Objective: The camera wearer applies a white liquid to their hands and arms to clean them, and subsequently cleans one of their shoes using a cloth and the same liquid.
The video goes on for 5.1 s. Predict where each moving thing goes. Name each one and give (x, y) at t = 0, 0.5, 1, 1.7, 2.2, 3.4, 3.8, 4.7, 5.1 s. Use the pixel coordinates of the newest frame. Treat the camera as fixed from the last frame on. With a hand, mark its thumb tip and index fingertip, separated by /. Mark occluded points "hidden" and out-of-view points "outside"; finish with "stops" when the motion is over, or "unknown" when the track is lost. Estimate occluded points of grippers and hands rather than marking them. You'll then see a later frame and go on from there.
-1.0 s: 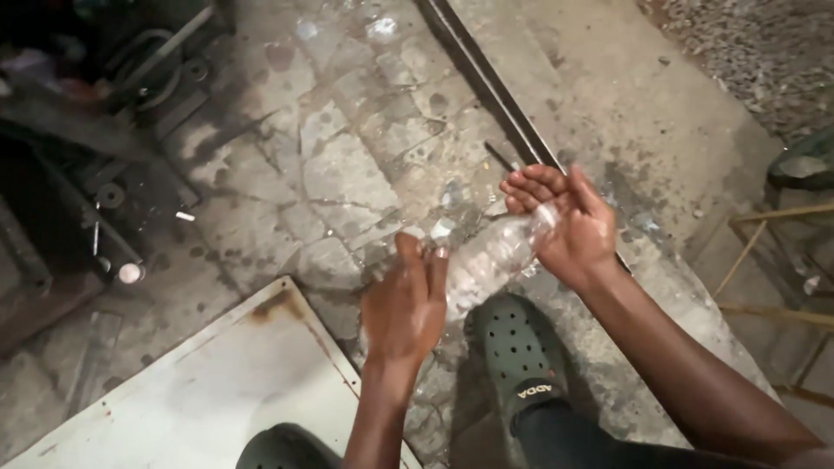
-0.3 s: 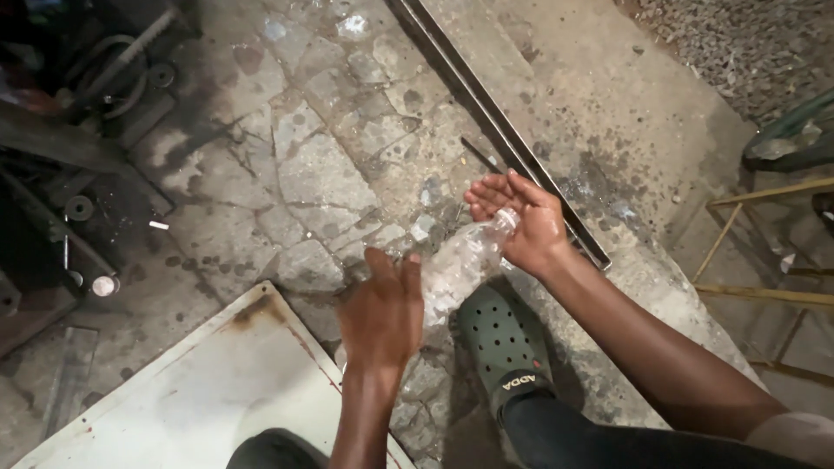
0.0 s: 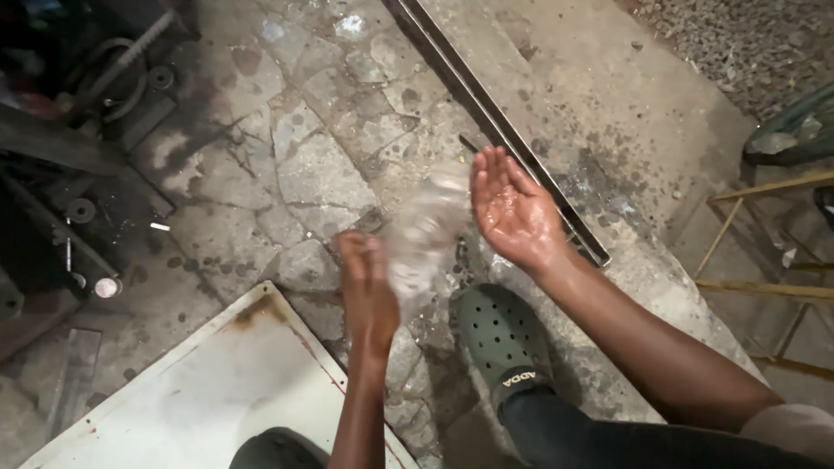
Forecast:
clear plastic bottle: (421, 238) (410, 233) (323, 266) (298, 287) (196, 273) (12, 277) stops
white bottle cap: hidden (352, 226) (424, 226) (208, 266) (48, 295) outside stops
left hand: (370, 242)/(368, 241) (371, 238)/(344, 219) (431, 235)/(416, 220) (417, 272)/(464, 255) (127, 268)/(100, 250) (748, 176)/(731, 85) outside outside outside
right hand: (511, 162)/(505, 152) (470, 159)/(455, 148) (472, 157)/(449, 153) (471, 158)/(447, 156) (485, 190)/(500, 211) (526, 100)/outside (570, 53)/(533, 34) (511, 134)/(437, 130) (492, 143)/(461, 148)

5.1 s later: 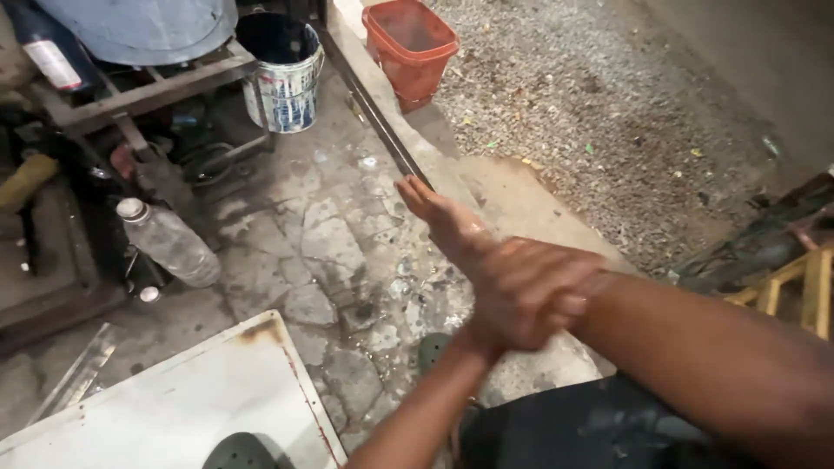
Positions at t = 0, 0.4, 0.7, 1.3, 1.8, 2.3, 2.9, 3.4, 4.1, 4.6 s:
left hand: (574, 284)/(583, 263) (444, 167)/(475, 147) (460, 125)/(475, 94) (310, 201)/(316, 129) (402, 137)/(415, 119) (518, 242)/(525, 247) (578, 248)/(590, 249) (462, 227)/(472, 229) (416, 204)/(439, 187) (403, 216)/(440, 209)
right hand: (453, 230)/(434, 225) (427, 174)/(414, 180) outside (290, 246)/(305, 168) (382, 195)/(367, 187) (458, 239)/(462, 230) (455, 231)/(423, 219) (405, 232)/(395, 221) (383, 246)/(371, 243) (384, 223)/(380, 222)

